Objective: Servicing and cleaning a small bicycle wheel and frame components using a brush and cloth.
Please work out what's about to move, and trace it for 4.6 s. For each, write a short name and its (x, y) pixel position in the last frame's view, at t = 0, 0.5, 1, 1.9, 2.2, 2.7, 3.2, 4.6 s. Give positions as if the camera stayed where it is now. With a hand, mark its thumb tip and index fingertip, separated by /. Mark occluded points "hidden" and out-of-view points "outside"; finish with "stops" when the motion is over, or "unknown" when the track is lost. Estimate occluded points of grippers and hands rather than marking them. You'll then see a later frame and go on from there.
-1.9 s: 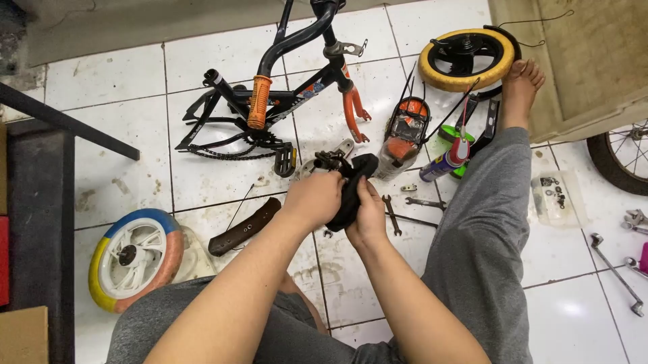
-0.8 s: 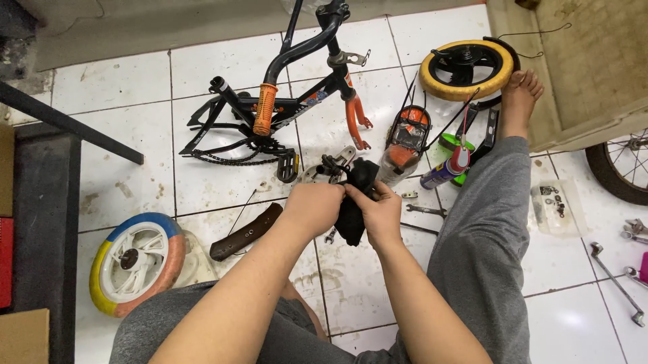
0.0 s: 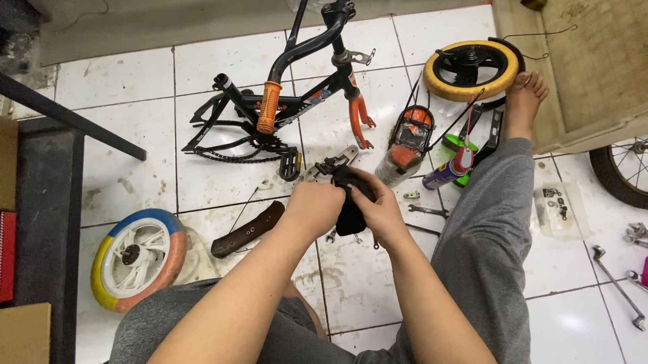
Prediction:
black cleaning cloth: (350, 205) (350, 207) (352, 201) (354, 182) (359, 189) (352, 183) (349, 173) (350, 187)
black bicycle brake caliper: (332, 174) (330, 172) (329, 168) (334, 174) (339, 177) (337, 169) (336, 157) (348, 154)
left hand: (327, 198)/(324, 211) (329, 201)/(327, 215) (327, 196)/(325, 210) (330, 198)/(326, 214) (336, 201)/(333, 213) (333, 176)/(336, 180) (330, 166)/(334, 172) (334, 153)/(321, 148)
right hand: (348, 186)/(352, 170) (349, 188)/(354, 186) (352, 183)/(360, 181) (349, 187)/(357, 178) (356, 183)/(365, 183) (370, 169)/(358, 164) (354, 161)/(353, 159) (364, 161)/(366, 167)

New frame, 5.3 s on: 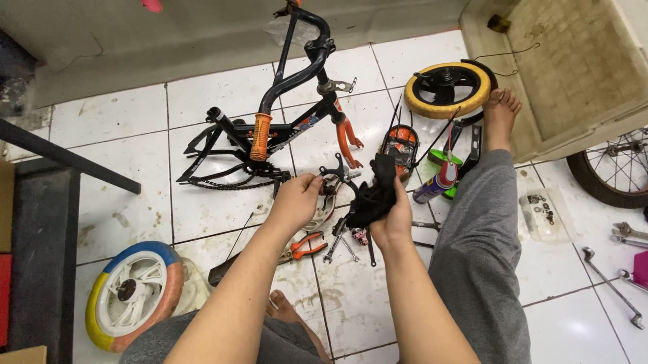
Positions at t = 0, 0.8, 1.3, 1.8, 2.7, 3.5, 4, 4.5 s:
black cleaning cloth: (374, 194) (347, 214) (366, 193) (361, 188) (353, 195) (338, 200) (333, 197) (334, 196)
black bicycle brake caliper: (340, 177) (331, 192) (347, 195) (347, 191) (336, 174) (338, 175) (335, 171) (336, 170)
left hand: (315, 180)/(323, 189) (318, 199)/(317, 212) (328, 191)/(322, 210) (328, 184)/(321, 208) (312, 173)/(315, 194) (318, 175)/(316, 198) (310, 171)/(311, 191) (312, 169)/(315, 190)
right hand: (396, 176)/(385, 176) (337, 198)/(341, 195) (395, 173)/(387, 176) (370, 184)/(371, 176) (387, 182)/(365, 178) (353, 187)/(350, 183) (345, 195)/(345, 180) (352, 185)/(352, 180)

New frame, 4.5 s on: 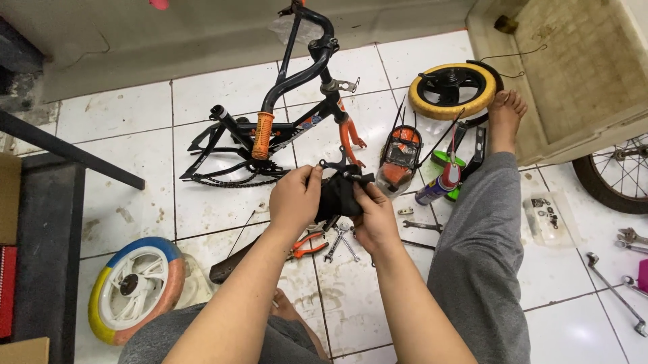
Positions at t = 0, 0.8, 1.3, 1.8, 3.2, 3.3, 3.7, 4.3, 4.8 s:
black cleaning cloth: (338, 196) (357, 189) (362, 196) (355, 201) (355, 200) (357, 206) (361, 209) (367, 208) (369, 201)
black bicycle brake caliper: (341, 170) (337, 166) (341, 170) (341, 167) (346, 191) (340, 192) (352, 203) (361, 207) (344, 186)
left hand: (317, 169)/(319, 190) (308, 164)/(315, 184) (317, 170)/(322, 191) (314, 165)/(319, 187) (326, 185)/(324, 204) (328, 192)/(325, 208) (331, 196)/(327, 210) (333, 195)/(325, 167) (351, 210)/(349, 190)
right hand: (356, 185)/(356, 181) (380, 189)/(370, 187) (371, 187)/(371, 181) (382, 184)/(369, 177) (378, 182)/(363, 179) (362, 192)/(360, 185) (365, 187)/(362, 193) (381, 186)/(377, 191) (375, 189)/(376, 190)

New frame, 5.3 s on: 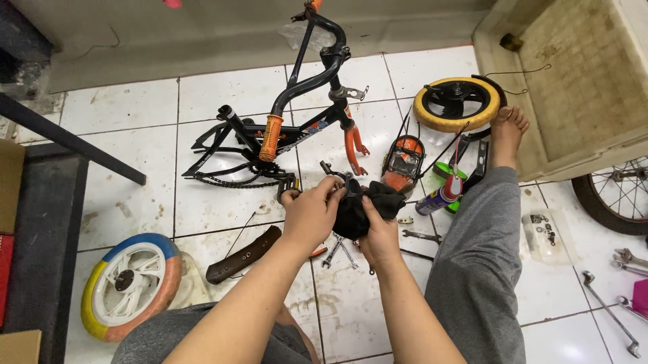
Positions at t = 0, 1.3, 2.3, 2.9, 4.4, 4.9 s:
black cleaning cloth: (364, 207) (368, 210) (381, 203) (387, 206) (373, 209) (371, 210)
left hand: (342, 192)/(343, 188) (354, 196)/(351, 189) (331, 187)/(343, 186) (319, 182)/(331, 179) (323, 189)/(333, 193) (327, 200)/(336, 202)
right hand: (366, 196)/(370, 192) (364, 200)/(370, 194) (408, 192)/(390, 186) (430, 196)/(408, 187) (396, 194)/(378, 190) (368, 202)/(370, 191)

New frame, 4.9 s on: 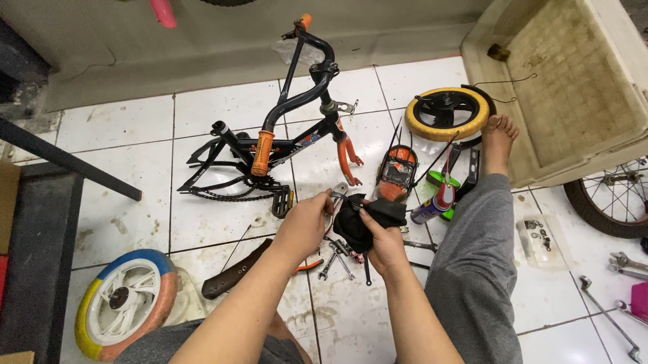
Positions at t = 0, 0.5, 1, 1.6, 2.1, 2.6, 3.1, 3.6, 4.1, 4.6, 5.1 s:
black cleaning cloth: (364, 220) (366, 229) (352, 233) (358, 228) (352, 229) (363, 224) (397, 228) (359, 218) (364, 221) (358, 220) (358, 220)
black bicycle brake caliper: (340, 202) (336, 202) (334, 213) (337, 206) (334, 209) (335, 215) (332, 206) (330, 206) (331, 211) (331, 202) (325, 203)
left hand: (320, 212)/(329, 214) (318, 208)/(325, 205) (322, 219)/(331, 215) (325, 216)/(332, 216) (324, 222)/(337, 213) (337, 222)/(326, 218) (328, 216)/(314, 217) (329, 219)/(322, 209) (330, 222)/(329, 205) (324, 221)/(326, 205) (322, 219)/(322, 203)
right hand: (361, 213)/(363, 202) (388, 206)/(372, 205) (358, 217)/(355, 215) (380, 215)/(368, 212) (357, 220)/(350, 216) (358, 220)/(362, 211) (414, 214)/(408, 214) (346, 219)/(353, 206) (343, 219)/(360, 204) (352, 212)/(357, 208) (343, 214)/(356, 209)

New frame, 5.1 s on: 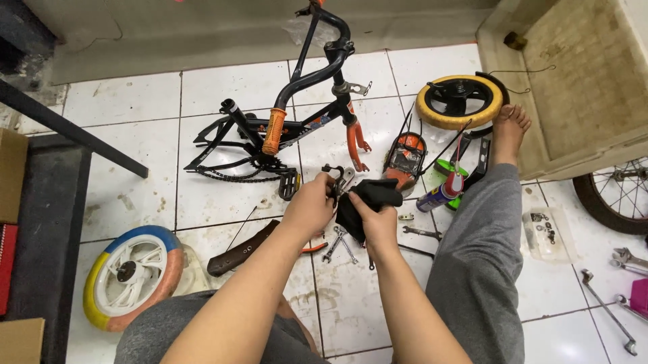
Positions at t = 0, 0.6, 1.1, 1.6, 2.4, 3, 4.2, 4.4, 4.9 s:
black cleaning cloth: (367, 202) (369, 187) (377, 186) (382, 174) (381, 157) (371, 180) (375, 159) (370, 168) (374, 164)
black bicycle brake caliper: (335, 184) (339, 179) (348, 176) (353, 175) (354, 165) (346, 182) (345, 164) (341, 170) (331, 181)
left hand: (332, 199)/(331, 184) (338, 188)/(331, 176) (349, 185)/(342, 176) (359, 184)/(356, 170) (352, 171)/(347, 158) (361, 197)/(337, 171) (324, 172)/(321, 174) (315, 158)/(314, 156) (297, 153)/(307, 149)
right hand: (352, 196)/(364, 192) (351, 185)/(371, 178) (358, 189)/(378, 179) (374, 186)/(383, 177) (366, 161)/(374, 158) (344, 173)/(362, 170) (372, 158)/(363, 152) (370, 166)/(363, 160) (378, 139)/(379, 157)

